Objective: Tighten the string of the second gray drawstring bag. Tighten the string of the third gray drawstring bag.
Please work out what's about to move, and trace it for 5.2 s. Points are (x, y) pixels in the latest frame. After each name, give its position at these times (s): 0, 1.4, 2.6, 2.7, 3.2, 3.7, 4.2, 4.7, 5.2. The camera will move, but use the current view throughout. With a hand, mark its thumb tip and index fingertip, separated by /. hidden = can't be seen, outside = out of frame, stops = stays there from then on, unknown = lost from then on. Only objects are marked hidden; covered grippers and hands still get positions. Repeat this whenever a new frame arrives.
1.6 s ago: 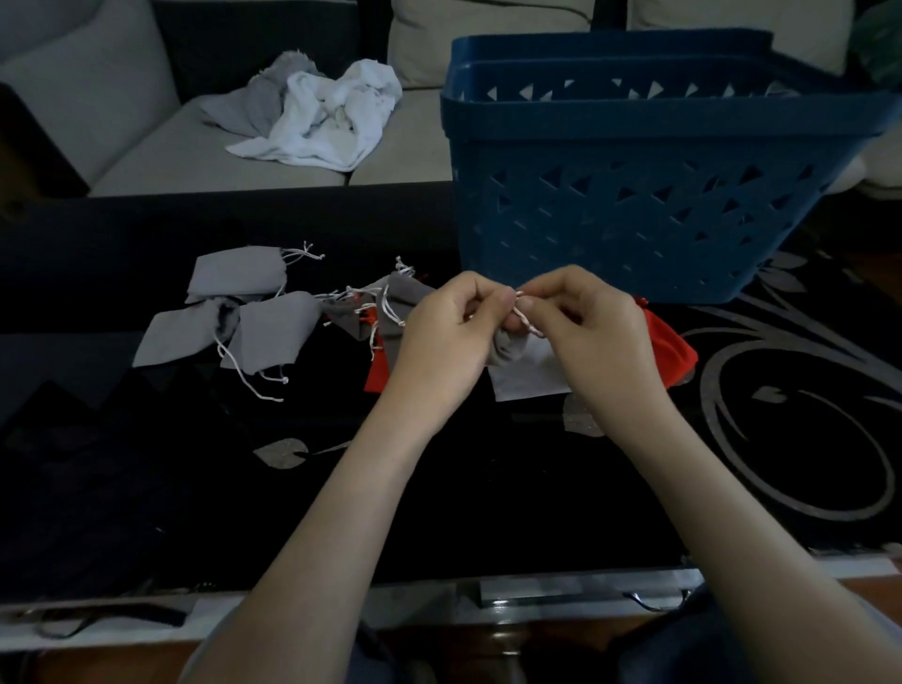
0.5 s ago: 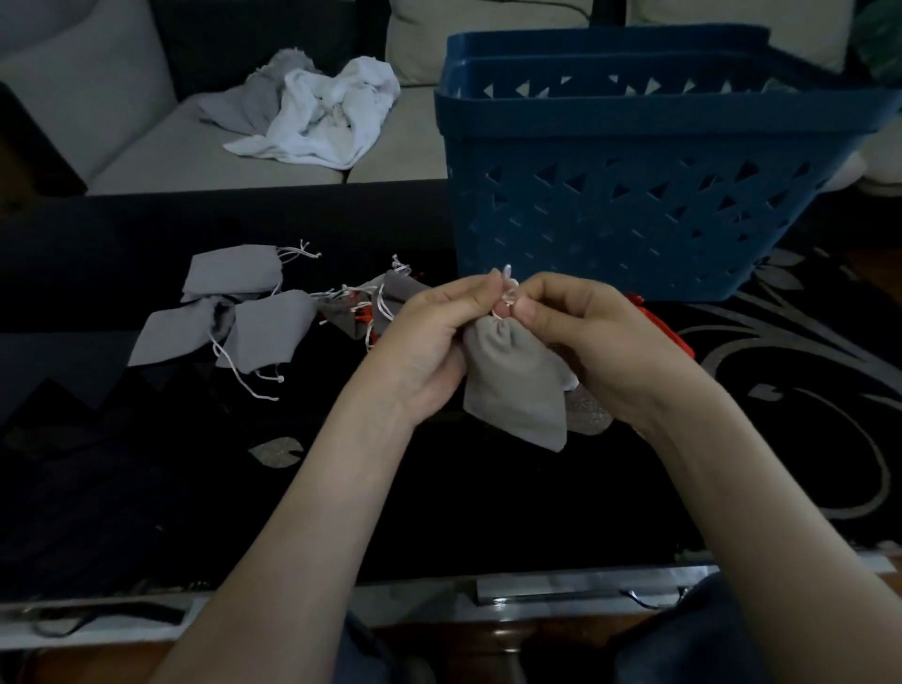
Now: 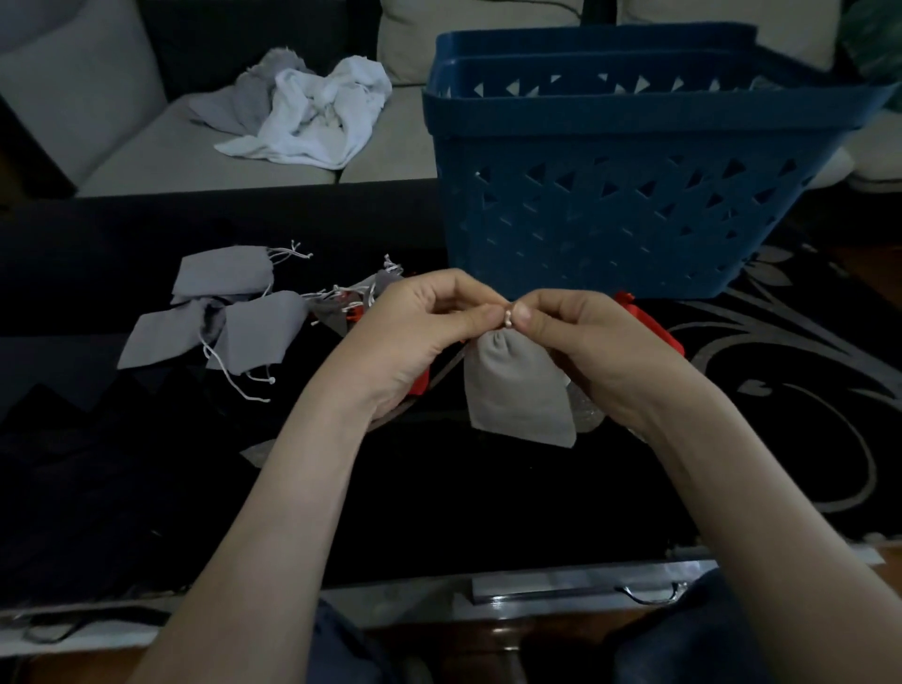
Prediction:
light gray drawstring bag: (517, 388) (513, 370) (505, 361) (508, 360) (528, 331) (522, 336) (519, 361) (493, 366) (486, 368)
small dark gray drawstring bag: (390, 287) (390, 287) (390, 287) (390, 287) (390, 287) (390, 287) (390, 287) (396, 288) (365, 290)
left hand: (505, 318)/(509, 310) (500, 295)/(495, 300) (495, 285)/(480, 283) (495, 284)/(484, 288) (491, 271)/(491, 300) (511, 333)/(493, 329) (485, 336)/(468, 340) (424, 320)/(430, 305) (421, 305)/(410, 304)
right hand: (504, 306)/(503, 333) (511, 297)/(485, 296) (503, 290)/(505, 305) (503, 290)/(505, 305) (536, 269)/(537, 280) (508, 290)/(511, 306) (541, 354)/(555, 345) (490, 325)/(475, 315) (480, 330)/(471, 316)

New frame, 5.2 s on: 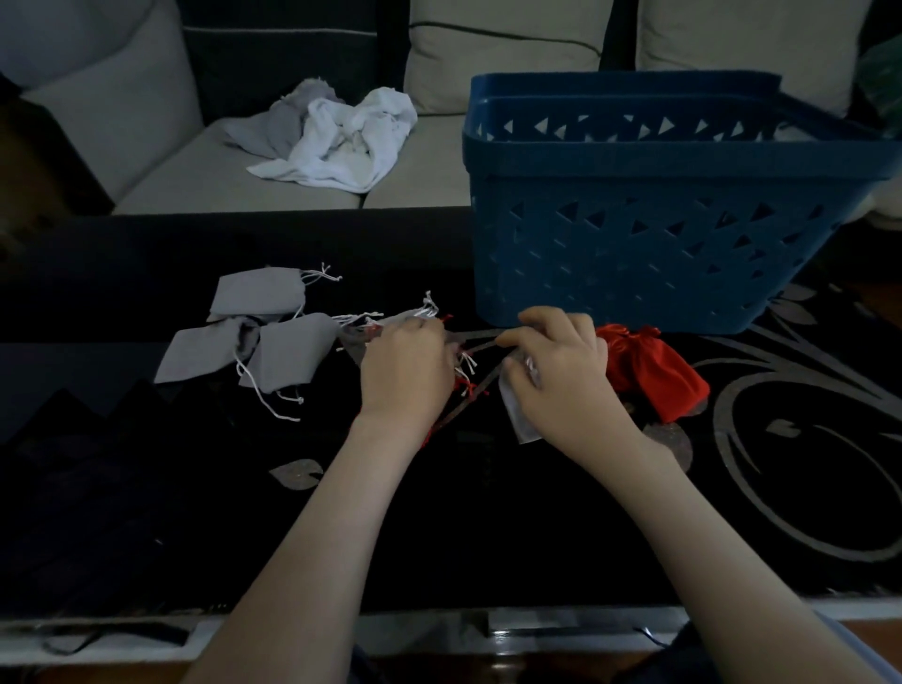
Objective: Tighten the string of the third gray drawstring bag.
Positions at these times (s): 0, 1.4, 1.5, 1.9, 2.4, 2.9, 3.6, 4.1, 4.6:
light gray drawstring bag: (519, 399) (565, 417) stops
small dark gray drawstring bag: (411, 323) (622, 366) (616, 369) (577, 383) (519, 398) (519, 382) (508, 365) (517, 380) (535, 392)
left hand: (450, 332)/(438, 330) (515, 310)/(550, 355) (515, 315)/(545, 342) (495, 302)/(515, 326) (472, 303)/(493, 321) (446, 300)/(474, 313) (393, 304)/(419, 313) (423, 259)/(455, 301) (545, 373)/(554, 375)
right hand: (509, 359)/(499, 345) (569, 328)/(546, 318) (570, 313)/(538, 318) (541, 323)/(521, 328) (559, 322)/(536, 328) (555, 360)/(539, 354) (580, 343)/(570, 357) (569, 306)/(561, 327) (531, 337)/(518, 331)

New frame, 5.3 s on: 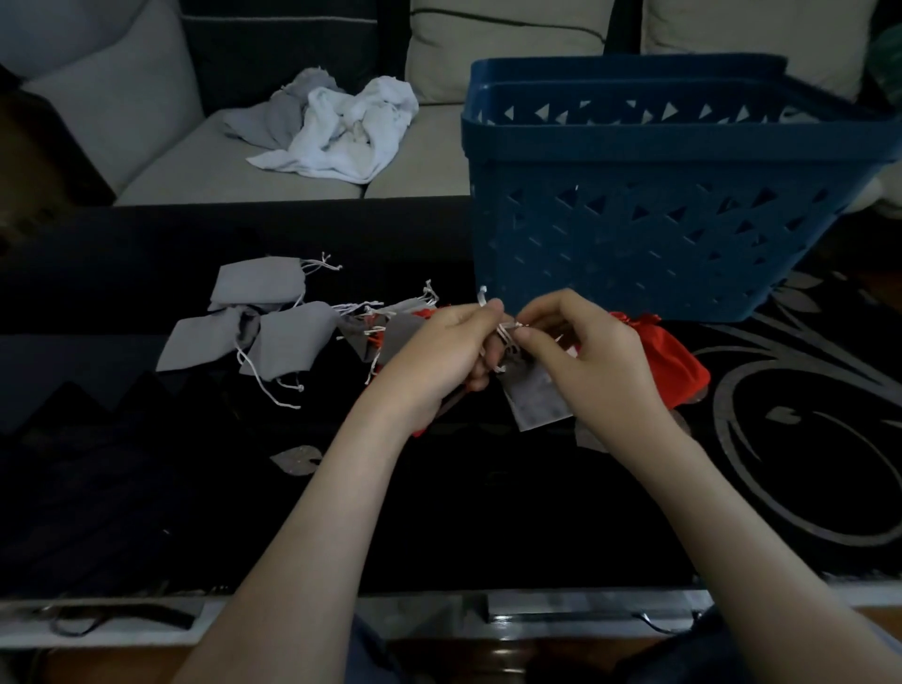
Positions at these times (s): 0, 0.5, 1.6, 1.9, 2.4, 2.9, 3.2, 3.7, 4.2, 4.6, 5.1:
small dark gray drawstring bag: (513, 367) (514, 374) (517, 382) (532, 373) (534, 372) (527, 373) (529, 386) (523, 356) (489, 360) (486, 376) (500, 401)
left hand: (501, 299)/(512, 340) (507, 301)/(511, 330) (522, 303)/(523, 297) (516, 308)/(518, 300) (519, 315)/(522, 310) (525, 320)/(533, 315) (525, 323)/(539, 321) (486, 294)/(500, 304) (491, 295)/(502, 309) (515, 303)/(524, 294) (513, 320)/(520, 332)
right hand: (514, 327)/(517, 324) (499, 338)/(511, 308) (521, 316)/(493, 318) (524, 315)/(505, 326) (529, 316)/(520, 313) (543, 319)/(537, 297) (552, 300)/(562, 290) (555, 317)/(548, 300) (569, 294)/(550, 275) (507, 331)/(500, 336) (510, 335)/(507, 344)

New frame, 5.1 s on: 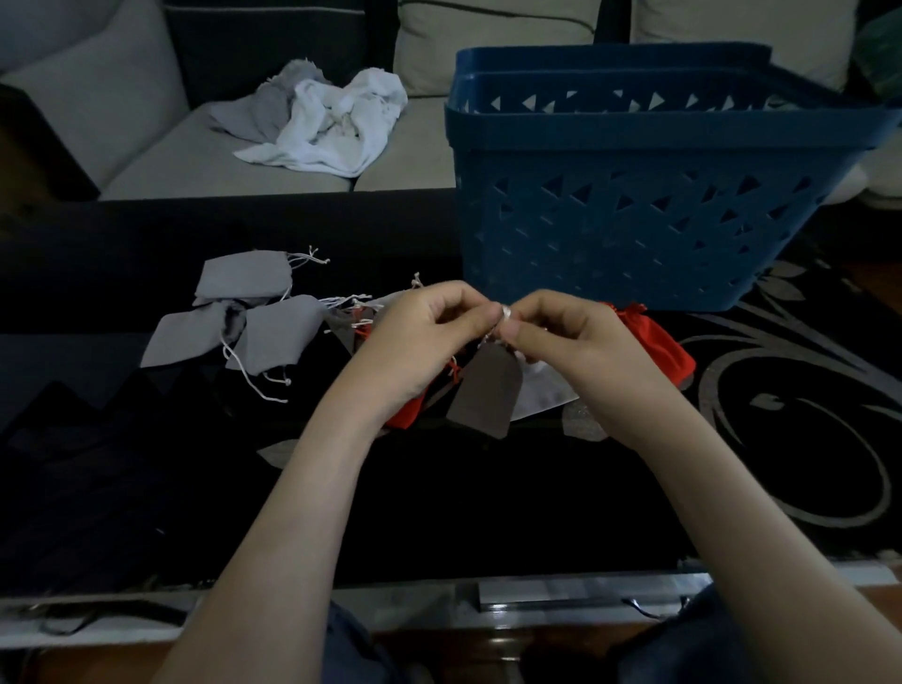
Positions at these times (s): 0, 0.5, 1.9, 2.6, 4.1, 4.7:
small dark gray drawstring bag: (486, 391) (527, 377) (507, 368) (505, 381) (500, 377) (546, 373)
left hand: (499, 309)/(506, 321) (506, 307)/(524, 323) (495, 299)/(507, 301) (519, 315)/(518, 324) (513, 302)/(525, 303) (523, 308)/(529, 309)
right hand: (496, 325)/(492, 334) (511, 308)/(514, 309) (523, 318)/(503, 313) (511, 323)/(511, 311) (504, 324)/(505, 342) (527, 308)/(524, 336)

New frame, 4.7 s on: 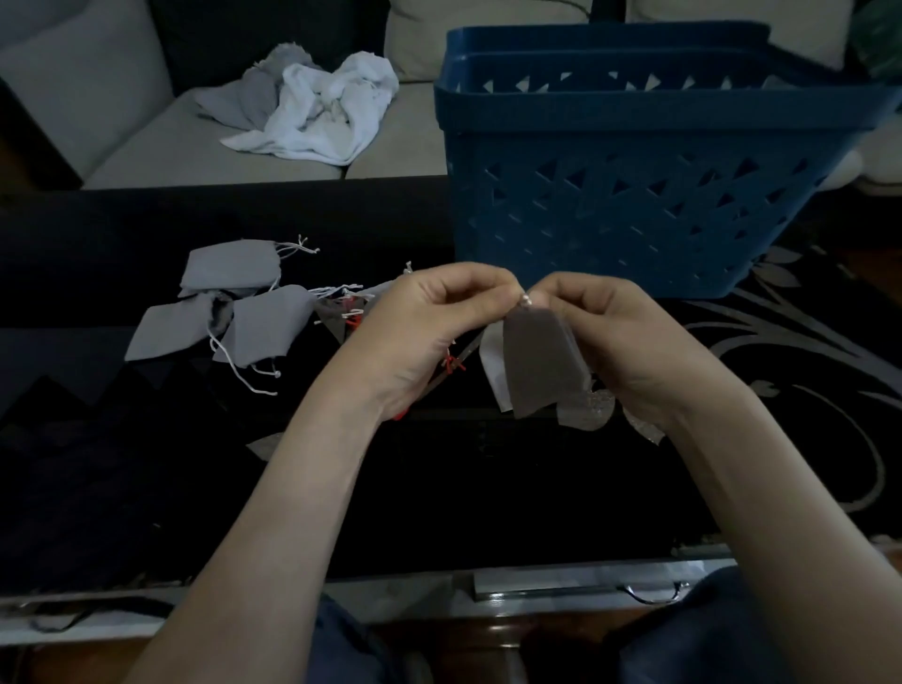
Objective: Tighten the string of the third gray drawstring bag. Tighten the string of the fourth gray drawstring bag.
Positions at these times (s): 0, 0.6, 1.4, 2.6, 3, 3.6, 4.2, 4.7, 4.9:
small dark gray drawstring bag: (541, 361) (525, 377) (523, 376) (528, 344) (533, 356) (535, 382) stops
small dark gray drawstring bag: (382, 321) (382, 321) (382, 321) (382, 321) (382, 321) (382, 321) (393, 323) (409, 289) (458, 300)
left hand: (518, 295)/(523, 296) (513, 320)/(519, 321) (508, 323)/(511, 319) (473, 288)/(483, 303) (531, 315)/(513, 319) (507, 353)/(487, 376) (388, 314)/(365, 297) (407, 280)/(401, 252) (451, 294)/(456, 267)
right hand: (521, 294)/(519, 324) (513, 330)/(522, 334) (515, 318)/(517, 326) (538, 297)/(536, 308) (534, 295)/(522, 301) (526, 367)/(517, 322) (467, 350)/(456, 301) (449, 308)/(439, 308) (500, 267)/(461, 287)

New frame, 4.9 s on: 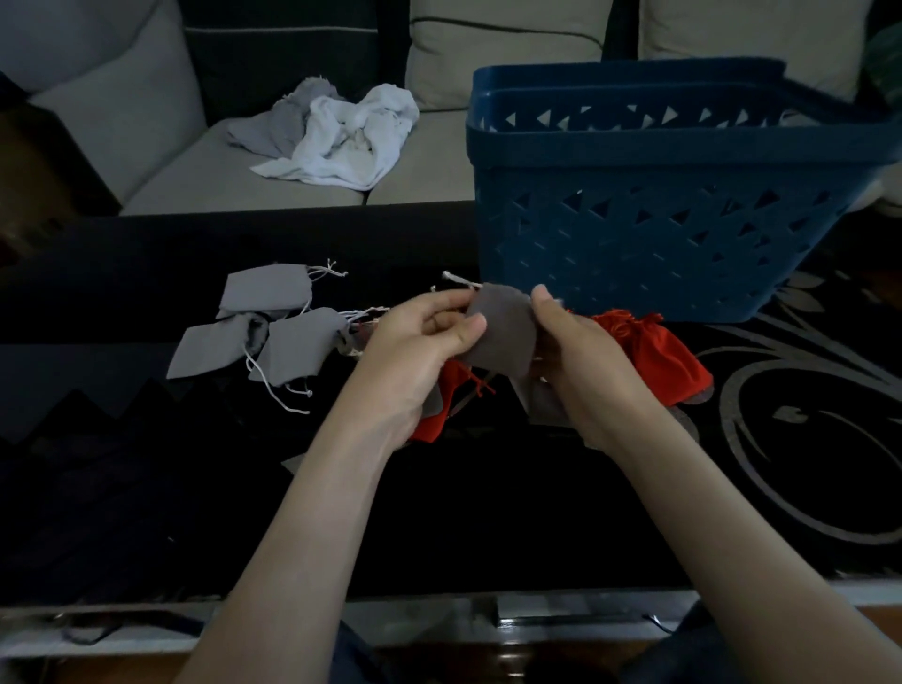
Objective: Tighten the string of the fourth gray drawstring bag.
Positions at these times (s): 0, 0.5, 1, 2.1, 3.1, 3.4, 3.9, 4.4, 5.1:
small dark gray drawstring bag: (500, 330) (545, 352) (564, 332) (546, 387) (524, 388) (526, 397) (536, 396) (533, 362) (575, 322)
left hand: (480, 319)/(486, 293) (503, 292)/(537, 302) (499, 275)/(542, 284) (563, 303)/(583, 360) (518, 315)/(529, 330) (527, 321)/(538, 326) (523, 319)/(513, 320) (520, 303)/(518, 314) (486, 306)/(500, 339)
right hand: (528, 293)/(490, 312) (538, 325)/(529, 309) (593, 281)/(577, 301) (531, 348)/(496, 313) (523, 333)/(552, 294) (536, 330)/(535, 313) (535, 326)/(525, 315) (528, 318)/(514, 330) (611, 283)/(630, 275)

